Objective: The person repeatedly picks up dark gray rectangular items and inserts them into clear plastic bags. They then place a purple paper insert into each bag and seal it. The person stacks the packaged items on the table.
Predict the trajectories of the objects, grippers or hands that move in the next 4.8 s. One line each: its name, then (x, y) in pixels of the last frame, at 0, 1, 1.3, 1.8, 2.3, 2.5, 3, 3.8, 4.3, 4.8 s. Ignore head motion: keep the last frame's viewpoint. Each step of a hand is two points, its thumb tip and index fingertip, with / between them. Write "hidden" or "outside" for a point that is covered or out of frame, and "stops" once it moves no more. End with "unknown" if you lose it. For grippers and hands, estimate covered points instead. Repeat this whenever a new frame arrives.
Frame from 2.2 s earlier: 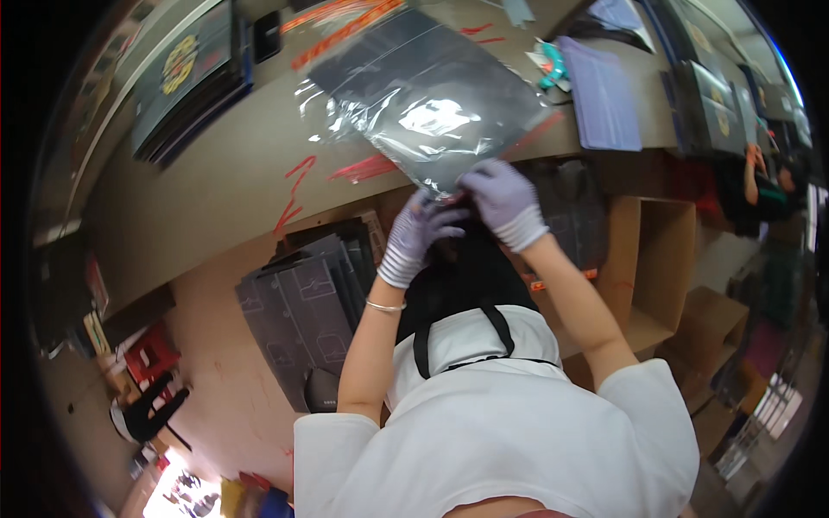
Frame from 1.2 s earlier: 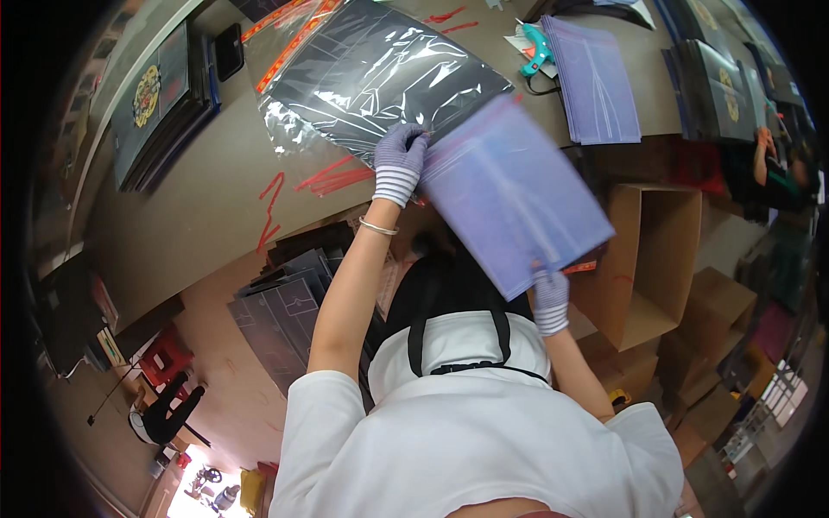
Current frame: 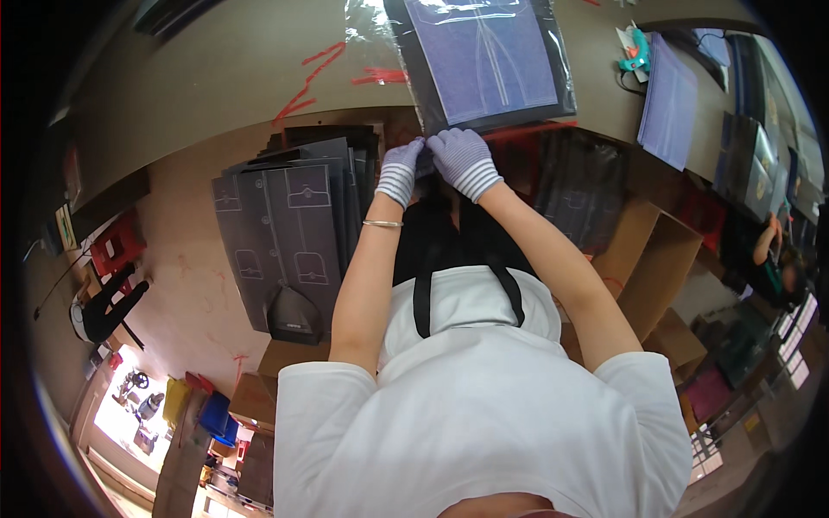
dark gray paper shirt: (479, 52) (474, 55) (496, 64) (466, 69) (470, 69) (466, 72) (464, 71) (464, 64) (464, 70) (458, 75)
clear plastic bag with orange header: (479, 54) (474, 57) (496, 64) (466, 69) (470, 69) (466, 72) (464, 71) (464, 64) (464, 70) (458, 75)
purple paper trousers insert: (486, 52) (473, 55) (500, 69) (471, 79) (480, 83) (475, 85) (472, 83) (469, 83) (467, 85) (458, 76)
left hand: (418, 138)/(429, 143) (403, 137)/(408, 140) (417, 139)/(426, 150) (409, 135)/(413, 139) (425, 158)/(428, 157) (425, 157)/(426, 154) (423, 161)/(426, 159) (421, 162)/(425, 160) (426, 154)/(426, 154) (424, 154)/(416, 157)
right hand: (439, 156)/(436, 147) (412, 148)/(417, 137) (486, 168)/(492, 163) (583, 172)/(586, 163) (523, 243)/(521, 230) (489, 186)/(479, 181) (478, 181)/(465, 176) (528, 260)/(531, 258) (509, 151)/(503, 151) (482, 144)/(477, 141)

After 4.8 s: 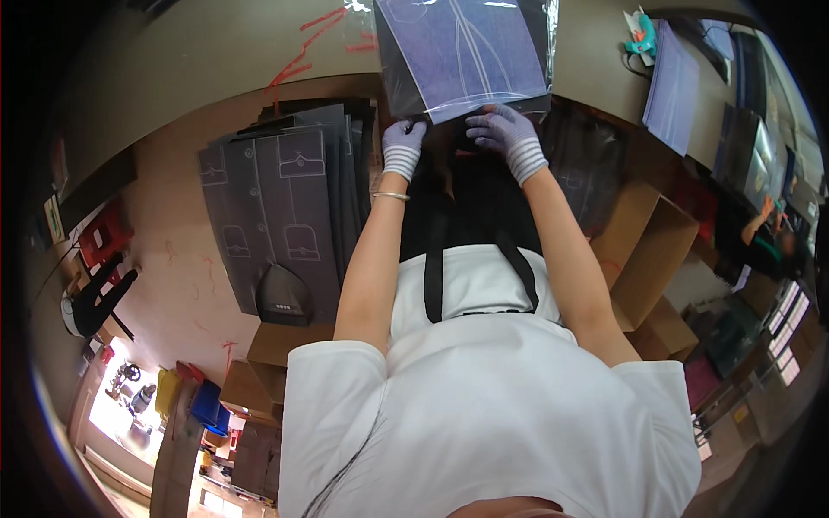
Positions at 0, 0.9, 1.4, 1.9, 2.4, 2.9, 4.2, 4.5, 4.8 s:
dark gray paper shirt: (464, 45) (462, 46) (464, 52) (455, 52) (458, 55) (478, 38) (486, 37) (489, 36) (481, 37)
clear plastic bag with orange header: (464, 45) (462, 46) (464, 52) (455, 52) (458, 55) (478, 38) (486, 37) (489, 36) (481, 37)
purple paper trousers insert: (464, 45) (493, 51) (478, 61) (455, 60) (469, 61) (507, 48) (514, 47) (506, 45) (498, 44)
left hand: (424, 126)/(415, 129) (433, 134)/(437, 133) (434, 133)/(436, 134) (435, 141)/(443, 143) (444, 137)/(446, 95) (468, 93)/(485, 61) (463, 65)/(485, 47) (454, 67)/(462, 54) (455, 68)/(462, 61)
right hand: (488, 115)/(482, 112) (487, 110)/(483, 124) (517, 111)/(516, 122) (487, 120)/(483, 130) (492, 120)/(488, 117) (510, 111)/(497, 127) (519, 232)/(521, 208) (512, 162)/(505, 132) (504, 115)/(494, 111)

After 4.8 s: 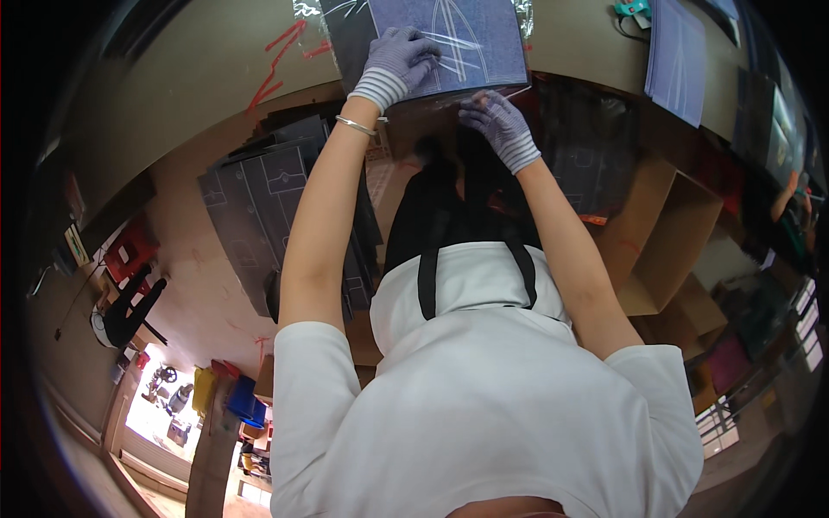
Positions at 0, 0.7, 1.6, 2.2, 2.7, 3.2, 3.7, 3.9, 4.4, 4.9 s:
dark gray paper shirt: (425, 28) (418, 20) (448, 10) (476, 43) (609, 140) (585, 162) (606, 188) stops
clear plastic bag with orange header: (425, 28) (418, 20) (448, 10) (473, 37) (594, 136) (585, 162) (606, 188) stops
purple paper trousers insert: (451, 31) (446, 25) (474, 20) (488, 63) (650, 159) (594, 154) (594, 176) stops
dark gray paper shirt: (256, 231) (256, 231) (256, 231) (256, 231) (256, 231) (256, 231) (286, 225) (291, 225) (319, 231) (701, 108)
left hand: (426, 60)/(432, 52) (356, 83)/(362, 66) (391, 95)/(393, 106) (372, 125)/(380, 127) (421, 160)/(433, 158) (268, 170)/(261, 164) (233, 207)/(216, 213) (234, 201)/(216, 207) (247, 224)/(236, 204) (422, 40)/(421, 37)
right hand: (486, 102)/(477, 98) (538, 73)/(526, 70) (570, 82)/(560, 71) (584, 73)/(558, 80) (718, 173)/(708, 152) (566, 159)/(563, 157) (475, 135)/(465, 128) (393, 153)/(379, 136) (417, 187)/(407, 166) (719, 256)/(721, 232)

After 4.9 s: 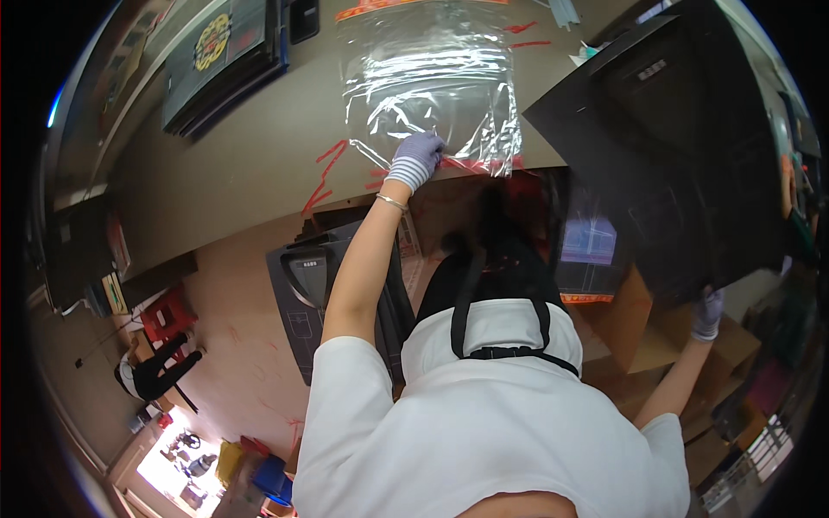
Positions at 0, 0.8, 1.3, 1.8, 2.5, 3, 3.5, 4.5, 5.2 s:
dark gray paper shirt: (667, 155) (606, 158) (542, 158) (529, 221) (503, 189) (501, 191) (497, 185) (496, 164) (464, 100)
clear plastic bag with orange header: (431, 88) (386, 93) (355, 93) (332, 106) (346, 134) (347, 132) (398, 96) (493, 157) (459, 96)
left hand: (439, 152)/(438, 149) (435, 140)/(432, 138) (351, 115)/(350, 117) (379, 163)/(372, 159) (373, 213)/(369, 210) (381, 215)/(377, 210) (400, 171)/(404, 170) (469, 270)/(466, 270) (477, 233)/(489, 217)
right hand: (709, 280)/(707, 259) (648, 262)/(657, 249) (603, 249)/(613, 233) (634, 231)/(634, 239) (595, 226)/(583, 216) (583, 242)/(579, 228) (548, 271)/(547, 279) (580, 231)/(581, 228) (508, 186)/(495, 172)

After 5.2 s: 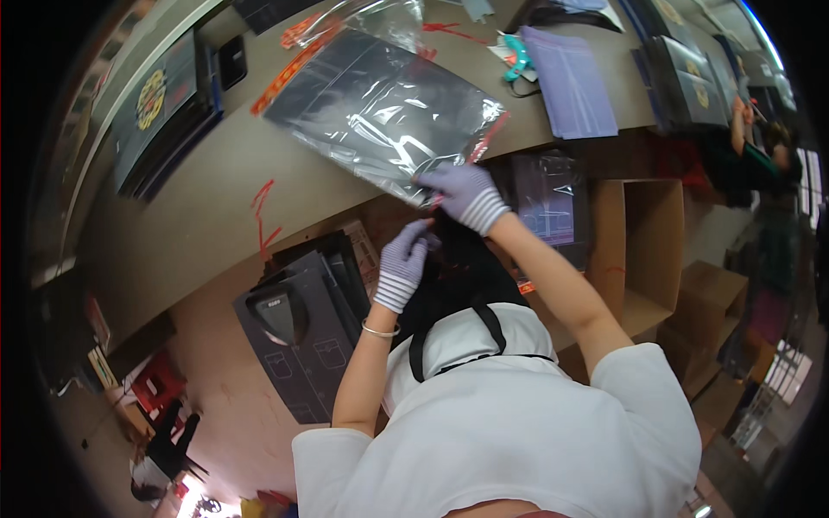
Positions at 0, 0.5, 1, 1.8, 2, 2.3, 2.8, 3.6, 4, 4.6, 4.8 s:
dark gray paper shirt: (382, 117) (378, 115) (377, 108) (376, 149) (381, 149) (377, 157) (377, 161) (366, 151) (424, 136) (559, 205) (542, 219)
clear plastic bag with orange header: (378, 114) (375, 113) (371, 106) (377, 152) (382, 151) (378, 159) (377, 161) (366, 151) (424, 135) (559, 205) (542, 214)
purple paper trousers insert: (570, 83) (569, 89) (502, 190) (383, 137) (388, 138) (387, 145) (384, 151) (378, 144) (458, 131) hidden hidden
left hand: (422, 242)/(431, 224) (430, 171)/(425, 165) (429, 154)/(425, 149) (370, 247)/(379, 243) (378, 241)/(396, 240) (382, 241)/(388, 241) (381, 245)/(390, 246) (336, 223)/(335, 219) (399, 213)/(399, 198) (386, 257)/(393, 249) (274, 324)/(263, 324)
right hand: (442, 190)/(426, 179) (579, 132)/(572, 147) (526, 252)/(521, 253) (445, 237)/(440, 227) (407, 240)/(400, 231) (394, 250)/(389, 241) (613, 199)/(615, 192) (438, 121)/(441, 123) (529, 115)/(518, 100) (575, 254)/(570, 235) (537, 265)/(537, 250)

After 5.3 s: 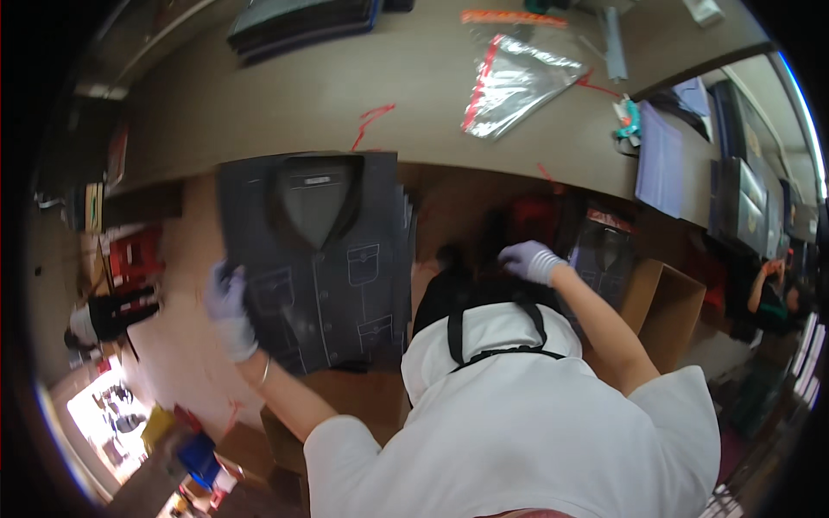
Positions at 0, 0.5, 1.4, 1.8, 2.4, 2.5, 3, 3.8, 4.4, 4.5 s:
dark gray paper shirt: (317, 265) (601, 103) (662, 191) (697, 177) (672, 255) (668, 245) (668, 224) (674, 221) (652, 214) (649, 219)
clear plastic bag with orange header: (521, 75) (521, 75) (521, 75) (521, 75) (541, 62) (530, 56) (550, 36) (542, 75) (590, 74) (589, 81)
left hand: (241, 265)/(233, 258) (495, 137)/(498, 130) (365, 131)/(351, 124) (501, 150)/(494, 140) (475, 85)/(465, 87) (460, 74)/(445, 76) (485, 67)/(482, 64) (445, 96)/(425, 97) (562, 106)/(572, 99) (577, 148)/(588, 145)
right hand: (508, 269)/(501, 258) (613, 219)/(610, 215) (651, 262)/(661, 257) (700, 258)/(704, 258) (656, 329)/(662, 329) (658, 320)/(664, 320) (668, 300)/(671, 298) (670, 296)/(675, 294) (656, 288)/(661, 284) (653, 294)/(658, 290)

